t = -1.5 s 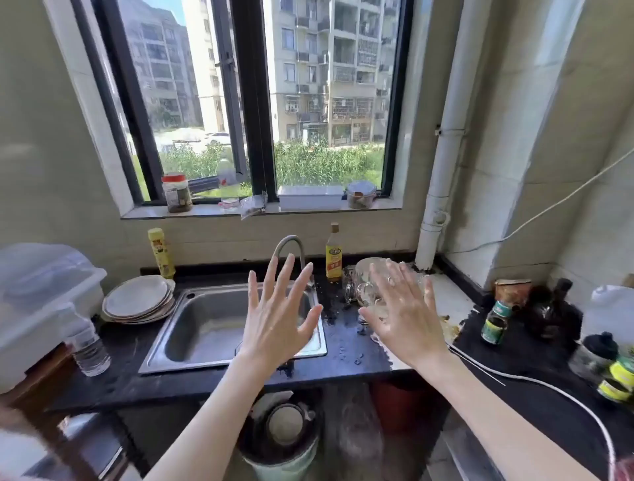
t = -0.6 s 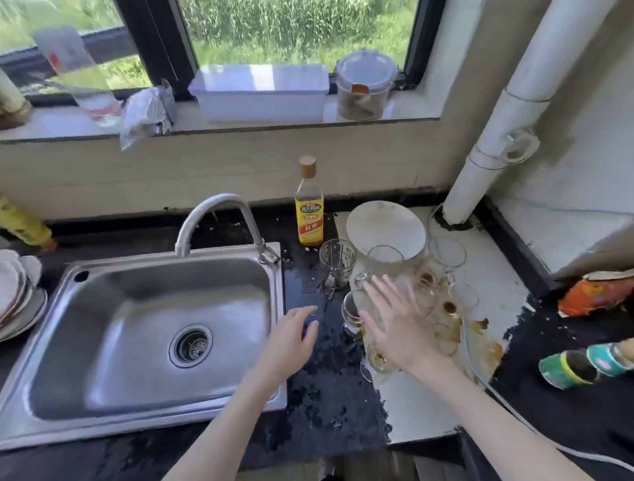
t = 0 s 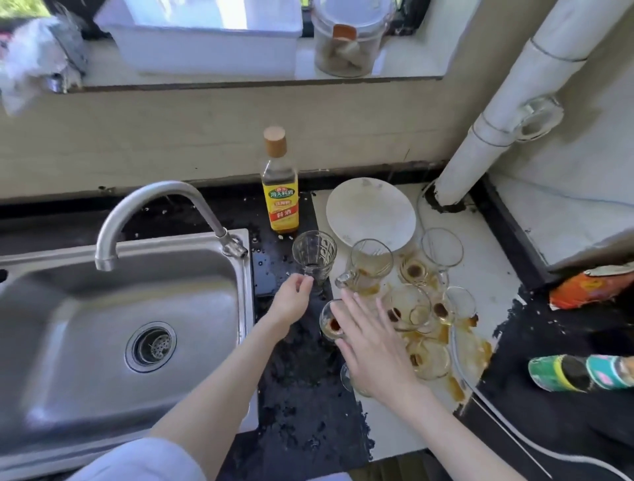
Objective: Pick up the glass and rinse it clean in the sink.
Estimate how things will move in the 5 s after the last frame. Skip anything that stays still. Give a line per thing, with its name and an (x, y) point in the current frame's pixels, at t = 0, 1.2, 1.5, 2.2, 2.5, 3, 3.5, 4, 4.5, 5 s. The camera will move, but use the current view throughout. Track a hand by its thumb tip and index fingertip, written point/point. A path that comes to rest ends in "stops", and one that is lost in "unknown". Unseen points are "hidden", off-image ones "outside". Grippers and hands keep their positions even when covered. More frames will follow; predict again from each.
patterned glass mug: (314, 258) (157, 303) (160, 314) (170, 338) (177, 334) (178, 330) (159, 329) (163, 342) (165, 353) (170, 340)
left hand: (309, 273)/(311, 281) (130, 321)/(132, 340) (129, 328)/(136, 346) (122, 323)/(129, 345) (139, 326)/(156, 337) (145, 339)/(148, 322) (126, 339)/(124, 321) (118, 348)/(134, 326) (128, 346)/(144, 325) (151, 354)/(146, 326)
right hand: (337, 343)/(334, 307) (216, 255)/(232, 231) (210, 277)/(215, 252) (169, 318)/(156, 332) (182, 312)/(158, 333) (176, 309)/(163, 329) (144, 326)/(172, 302) (156, 317)/(165, 321) (168, 322)/(148, 351) (177, 312)/(144, 336)

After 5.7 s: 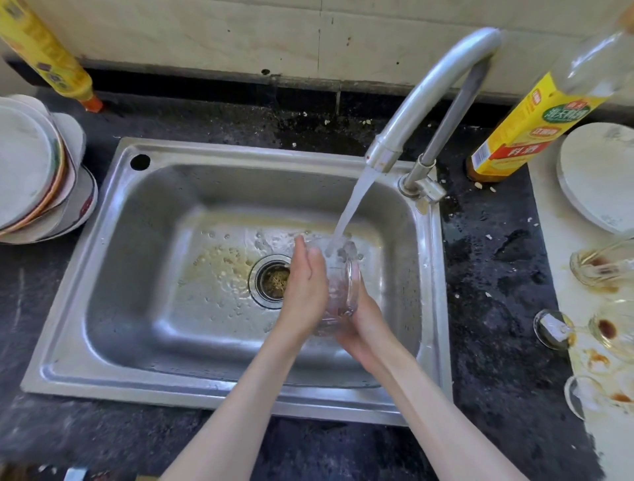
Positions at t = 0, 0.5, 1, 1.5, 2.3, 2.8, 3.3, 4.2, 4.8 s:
patterned glass mug: (333, 286) (326, 281) (336, 270) (337, 270) (353, 258) (347, 275) (342, 291) (341, 283) (349, 272)
left hand: (315, 246)/(297, 228) (317, 248)/(298, 226) (357, 283)/(314, 232) (320, 251)/(313, 229) (343, 264)/(329, 221) (331, 242)/(324, 215) (317, 239)/(334, 241) (296, 253)/(307, 251) (344, 315)/(339, 313)
right hand: (341, 261)/(308, 269) (343, 252)/(328, 249) (374, 245)/(347, 252) (377, 254)/(351, 258) (385, 237)/(334, 235) (362, 239)/(321, 242) (377, 254)/(319, 255) (356, 248)/(348, 252) (385, 238)/(335, 260)

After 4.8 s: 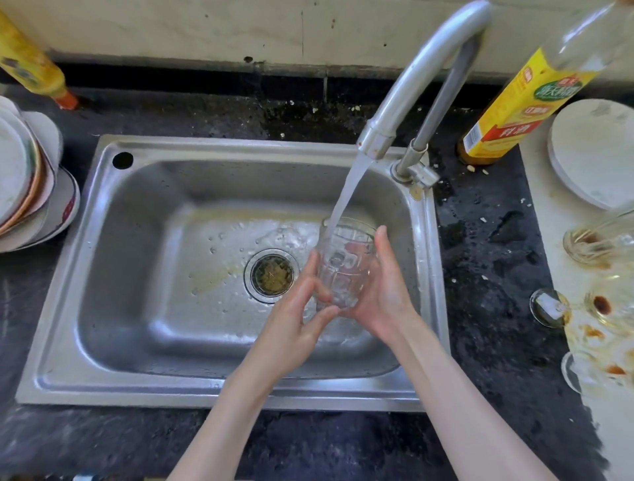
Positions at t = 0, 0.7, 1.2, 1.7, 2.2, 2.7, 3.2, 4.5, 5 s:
patterned glass mug: (346, 263) (322, 235) (323, 245) (348, 255) (344, 252) (348, 256) (350, 248) (357, 238) (345, 253)
left hand: (342, 307)/(337, 305) (313, 258)/(303, 269) (351, 272)/(355, 270) (333, 224)/(366, 242) (369, 214)/(379, 252) (346, 275)/(361, 271) (335, 240)/(350, 234) (364, 265)/(370, 260) (382, 267)/(399, 241)
right hand: (380, 227)/(331, 252) (365, 238)/(348, 228) (350, 229)/(356, 259) (356, 223)/(364, 252) (355, 214)/(356, 239) (365, 203)/(365, 238) (363, 241)/(371, 213) (381, 215)/(351, 235) (376, 216)/(345, 240)

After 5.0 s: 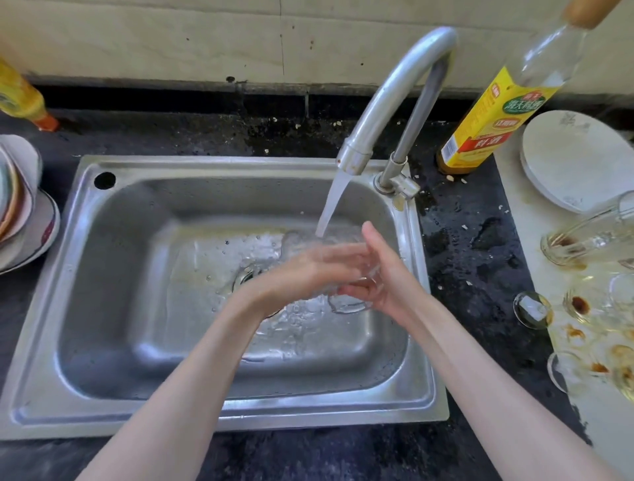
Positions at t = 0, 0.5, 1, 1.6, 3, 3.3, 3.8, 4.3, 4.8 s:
patterned glass mug: (332, 266) (327, 265) (345, 254) (344, 256) (336, 260) (337, 259) (346, 227) (340, 236) (372, 243)
left hand: (368, 278)/(384, 251) (324, 237)/(333, 253) (362, 235)/(380, 253) (353, 291)/(371, 283) (358, 293)/(328, 232) (364, 292)/(321, 231) (378, 262)/(332, 194) (353, 242)/(298, 214) (375, 274)/(321, 226)
right hand: (360, 228)/(332, 252) (357, 236)/(334, 242) (371, 235)/(343, 245) (362, 238)/(344, 261) (369, 242)/(357, 240) (396, 212)/(387, 204) (439, 170)/(417, 168) (389, 245)/(361, 285) (394, 207)/(362, 227)

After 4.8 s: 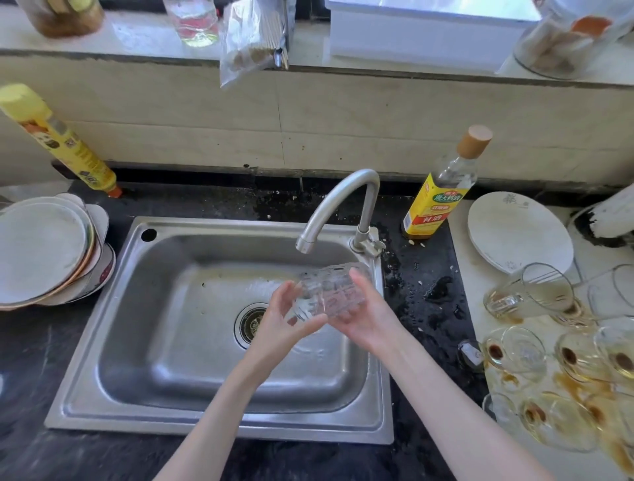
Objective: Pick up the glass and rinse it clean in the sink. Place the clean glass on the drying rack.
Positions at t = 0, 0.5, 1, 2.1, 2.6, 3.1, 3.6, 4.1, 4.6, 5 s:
patterned glass mug: (331, 294) (326, 308) (354, 417) hidden hidden hidden hidden hidden hidden hidden
left hand: (328, 317)/(296, 279) (297, 345)/(288, 293) (263, 470)/(308, 353) unknown
right hand: (344, 269)/(328, 281) (306, 314)/(331, 275) (321, 423)/(377, 383) unknown

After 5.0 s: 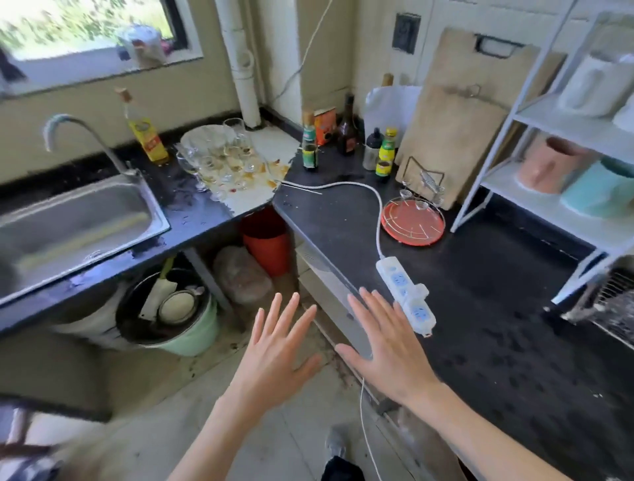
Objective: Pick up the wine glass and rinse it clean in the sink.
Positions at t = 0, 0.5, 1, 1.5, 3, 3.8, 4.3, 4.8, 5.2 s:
small stemmed wine glass: (224, 185) (224, 185) (224, 185) (216, 184) (102, 227) (110, 226) (118, 236) (115, 228) (109, 225)
metal faucet handle: (133, 174) (133, 174) (133, 174) (133, 174) (122, 170) (120, 168) stops
left hand: (320, 355)/(312, 309) (191, 240)/(173, 215) (186, 194)/(171, 181) (181, 185)/(167, 166) (89, 207)/(77, 206) (100, 206)/(89, 207) (96, 212)/(103, 215) (87, 204)/(99, 209) (81, 195)/(91, 207)
right hand: (337, 335)/(349, 299) (216, 212)/(222, 189) (203, 176)/(212, 160) (195, 172)/(207, 157) (119, 173)/(118, 165) (123, 186)/(120, 171) (106, 215)/(110, 220) (103, 203)/(95, 219) (93, 196)/(82, 212)

